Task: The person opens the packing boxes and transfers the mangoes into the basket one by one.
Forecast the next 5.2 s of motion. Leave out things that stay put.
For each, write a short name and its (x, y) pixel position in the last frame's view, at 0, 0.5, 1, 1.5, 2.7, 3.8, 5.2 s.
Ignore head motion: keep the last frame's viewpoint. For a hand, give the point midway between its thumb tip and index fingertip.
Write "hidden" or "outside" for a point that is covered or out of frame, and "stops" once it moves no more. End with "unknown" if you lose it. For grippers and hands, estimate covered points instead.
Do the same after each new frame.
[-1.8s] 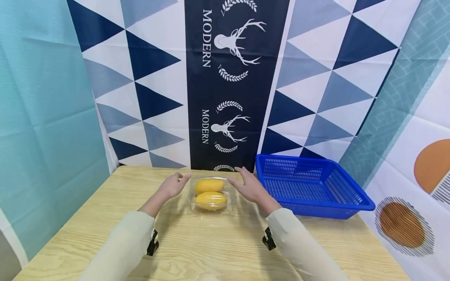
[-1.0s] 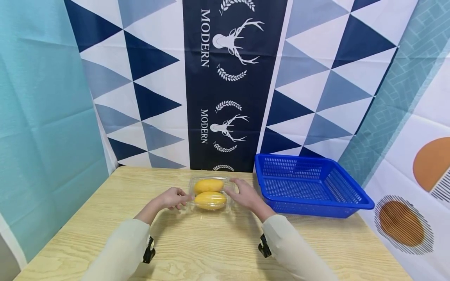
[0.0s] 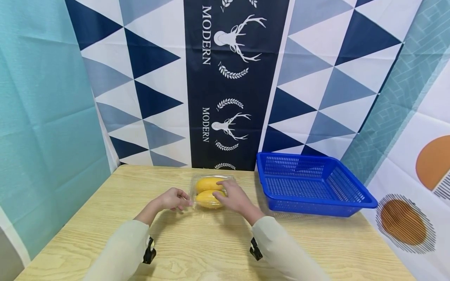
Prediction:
right hand: (222, 188) (212, 192) (207, 196) (208, 199) (208, 196) stops

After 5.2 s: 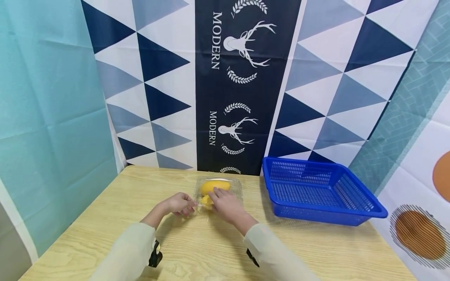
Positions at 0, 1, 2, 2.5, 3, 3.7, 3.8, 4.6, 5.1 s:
left hand: (202, 206) (203, 211) (217, 210) (221, 209) stops
right hand: (218, 199) (238, 199) (237, 199) (236, 198) (235, 198) (232, 199) (232, 198) (235, 196) (237, 198)

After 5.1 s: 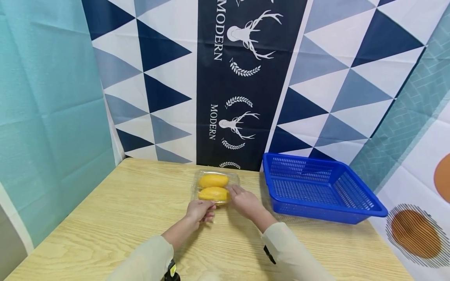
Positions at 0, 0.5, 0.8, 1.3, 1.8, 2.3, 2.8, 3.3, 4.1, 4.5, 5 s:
left hand: (222, 204) (222, 203) (221, 204) (222, 204) (213, 201) (201, 198) stops
right hand: (237, 194) (240, 193) (239, 191) (242, 182) (245, 177) (248, 173) (249, 172) (248, 182) (243, 185) (232, 188) (226, 191)

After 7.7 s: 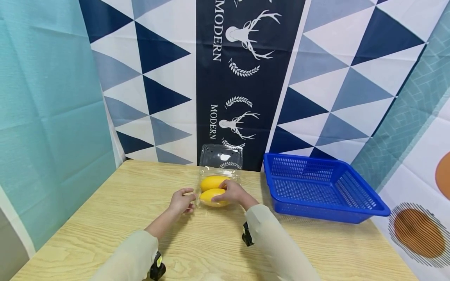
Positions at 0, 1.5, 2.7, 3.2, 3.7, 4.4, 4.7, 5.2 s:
yellow mango: (216, 197) (217, 197) (224, 189) (228, 181) (236, 173) (257, 165) (266, 165) (278, 167)
right hand: (223, 194) (224, 197) (233, 189) (236, 182) (243, 174) (265, 164) (275, 164) (286, 166)

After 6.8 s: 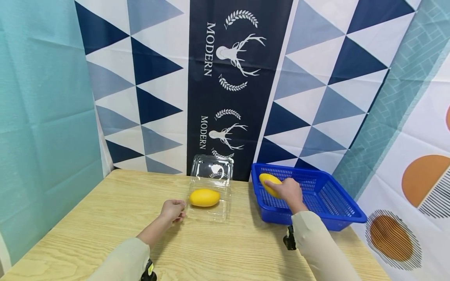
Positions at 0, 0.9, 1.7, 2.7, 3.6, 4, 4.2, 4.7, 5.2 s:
yellow mango: (272, 186) (274, 192) (273, 196) (270, 195) (269, 197) stops
right hand: (280, 187) (283, 193) (280, 197) (277, 195) (275, 198) (275, 200) (275, 200) (277, 198) (282, 193)

